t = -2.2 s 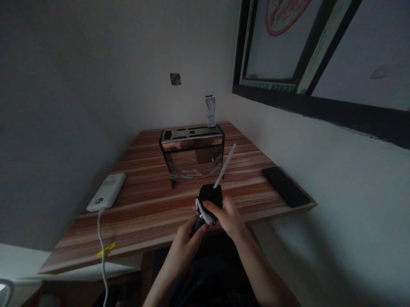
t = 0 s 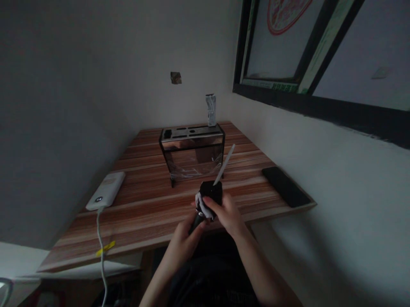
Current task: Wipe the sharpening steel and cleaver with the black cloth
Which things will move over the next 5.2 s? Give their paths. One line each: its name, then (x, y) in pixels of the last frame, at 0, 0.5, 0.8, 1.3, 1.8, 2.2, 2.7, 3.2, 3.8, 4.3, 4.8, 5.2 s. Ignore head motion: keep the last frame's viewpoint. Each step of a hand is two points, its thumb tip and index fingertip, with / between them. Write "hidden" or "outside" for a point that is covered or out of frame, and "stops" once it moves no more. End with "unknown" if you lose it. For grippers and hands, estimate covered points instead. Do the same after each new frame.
sharpening steel with black handle: (213, 188) (215, 188) (215, 188) (217, 200) (219, 209) (219, 205) (217, 184) (217, 188) (217, 198) (218, 210) (220, 212) (220, 204)
black cloth with white edge: (209, 200) (207, 203) (209, 200) (228, 187) (251, 177) (240, 180) (210, 200) (210, 202) (221, 194) (242, 182) (251, 179) (236, 184)
right hand: (203, 198)/(196, 199) (198, 203)/(195, 202) (202, 199)/(197, 200) (224, 182)/(218, 183) (252, 170)/(244, 170) (239, 175)/(233, 174) (202, 202)/(197, 198) (203, 201)/(197, 199) (216, 190)/(210, 192) (241, 175)/(235, 175) (251, 171)/(245, 171) (236, 178)/(229, 178)

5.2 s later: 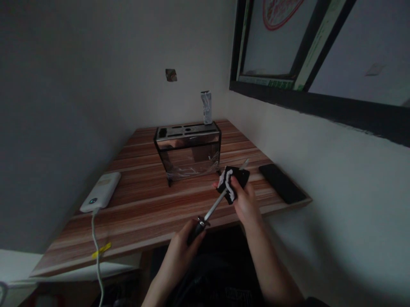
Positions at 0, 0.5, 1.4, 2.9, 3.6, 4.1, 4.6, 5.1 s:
sharpening steel with black handle: (217, 202) (215, 185) (215, 189) (213, 198) (217, 207) (209, 187) (210, 190) (214, 198)
black cloth with white edge: (233, 182) (207, 200) (209, 203) (219, 193) (241, 177) (203, 203) (205, 205) (220, 192)
left hand: (203, 232)/(205, 228) (200, 219)/(201, 211) (206, 222)/(208, 227) (205, 231)/(197, 244) (203, 242)/(197, 254) (205, 223)/(201, 232) (204, 225)/(203, 231) (205, 233)/(198, 246)
right hand: (232, 176)/(226, 176) (200, 200)/(194, 196) (202, 205)/(197, 200) (213, 190)/(208, 189) (240, 170)/(233, 170) (197, 204)/(191, 201) (196, 207)/(192, 202) (214, 189)/(209, 190)

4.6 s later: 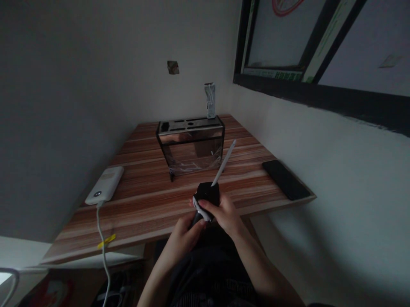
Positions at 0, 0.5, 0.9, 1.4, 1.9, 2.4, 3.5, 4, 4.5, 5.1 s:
sharpening steel with black handle: (213, 185) (216, 194) (219, 201) (220, 201) (215, 189) (213, 185) (218, 197) (220, 204) (217, 193) (210, 183)
black cloth with white edge: (207, 200) (222, 188) (241, 173) (247, 167) (219, 186) (208, 200) (230, 182) (248, 170) (224, 183) (205, 199)
left hand: (207, 219)/(205, 226) (207, 227)/(200, 239) (207, 234)/(201, 246) (210, 234)/(200, 247) (209, 221)/(204, 234) (208, 220)/(205, 226) (209, 231)/(201, 244) (208, 238)/(201, 250) (210, 225)/(205, 238) (209, 218)/(204, 227)
right hand: (198, 201)/(195, 197) (217, 184)/(211, 185) (239, 167)/(232, 168) (246, 159)/(239, 160) (213, 183)/(206, 186) (199, 204)/(195, 198) (225, 178)/(219, 180) (248, 163)/(242, 162) (222, 176)/(214, 180) (196, 203)/(192, 199)

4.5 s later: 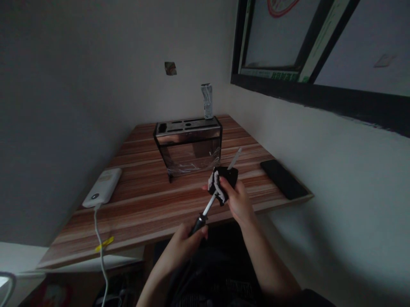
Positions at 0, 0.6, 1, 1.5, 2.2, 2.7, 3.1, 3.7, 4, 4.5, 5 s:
sharpening steel with black handle: (215, 194) (209, 184) (211, 185) (216, 193) (219, 205) (215, 190) (211, 185) (210, 185) (212, 190) (219, 200) (219, 200)
black cloth with white edge: (222, 183) (204, 200) (205, 201) (220, 188) (244, 172) (217, 189) (205, 201) (205, 200) (212, 194) (239, 173) (239, 172)
left hand: (209, 226)/(204, 239) (207, 218)/(203, 228) (206, 220)/(202, 230) (208, 226)/(201, 240) (209, 238)/(200, 251) (208, 223)/(205, 236) (209, 220)/(203, 229) (207, 221)/(202, 230) (206, 224)/(201, 236) (208, 236)/(202, 248) (210, 233)/(204, 246)
right hand: (220, 177)/(212, 180) (194, 204)/(191, 200) (197, 203)/(193, 200) (215, 184)/(208, 185) (244, 164)/(238, 164) (212, 185)/(204, 185) (196, 204)/(191, 201) (198, 200)/(193, 201) (207, 191)/(200, 194) (237, 167)/(230, 168) (238, 165)/(230, 165)

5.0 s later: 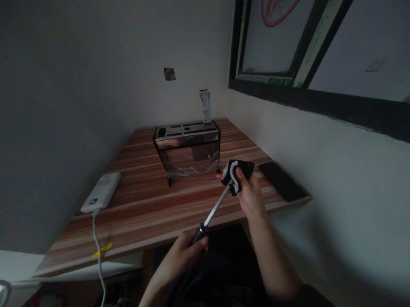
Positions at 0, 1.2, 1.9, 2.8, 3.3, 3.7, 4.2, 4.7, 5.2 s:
sharpening steel with black handle: (218, 203) (209, 190) (215, 204) (212, 193) (210, 189) (211, 195) (215, 204) (218, 206) (210, 188)
black cloth with white edge: (237, 175) (205, 204) (233, 180) (215, 193) (204, 206) (213, 199) (233, 181) (244, 172) (204, 203)
left hand: (210, 237)/(203, 251) (205, 226)/(200, 238) (207, 238)/(200, 252) (206, 227)/(202, 238) (206, 224)/(203, 234) (206, 230)/(200, 242) (205, 237)/(199, 251) (207, 238)/(202, 251) (206, 223)/(203, 232)
right hand: (236, 168)/(229, 168) (199, 203)/(193, 204) (231, 174)/(224, 174) (207, 192)/(201, 192) (196, 207)/(193, 204) (206, 197)/(202, 196) (229, 175)/(223, 176) (244, 164)/(238, 165) (197, 204)/(194, 200)

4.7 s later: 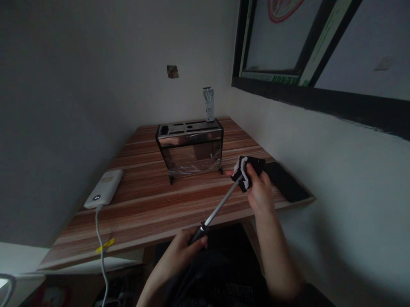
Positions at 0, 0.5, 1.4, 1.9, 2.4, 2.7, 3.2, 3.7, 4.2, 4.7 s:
sharpening steel with black handle: (220, 206) (212, 187) (215, 197) (217, 208) (215, 201) (211, 188) (212, 193) (217, 204) (217, 208) (212, 189)
black cloth with white edge: (247, 171) (206, 202) (220, 193) (242, 178) (227, 185) (205, 204) (212, 200) (234, 183) (245, 177) (210, 200)
left hand: (209, 237)/(203, 250) (208, 222)/(204, 231) (207, 229)/(203, 241) (202, 241)/(197, 252) (205, 233)/(202, 245) (206, 223)/(205, 230) (206, 226)/(204, 237) (206, 237)/(201, 250) (206, 240)/(199, 253) (207, 223)/(205, 233)
right hand: (247, 164)/(241, 164) (199, 202)/(196, 198) (213, 191)/(207, 191) (239, 173)/(233, 173) (223, 181)/(217, 183) (196, 208)/(193, 203) (205, 199)/(200, 198) (229, 178)/(224, 179) (245, 170)/(237, 169) (201, 200)/(198, 197)

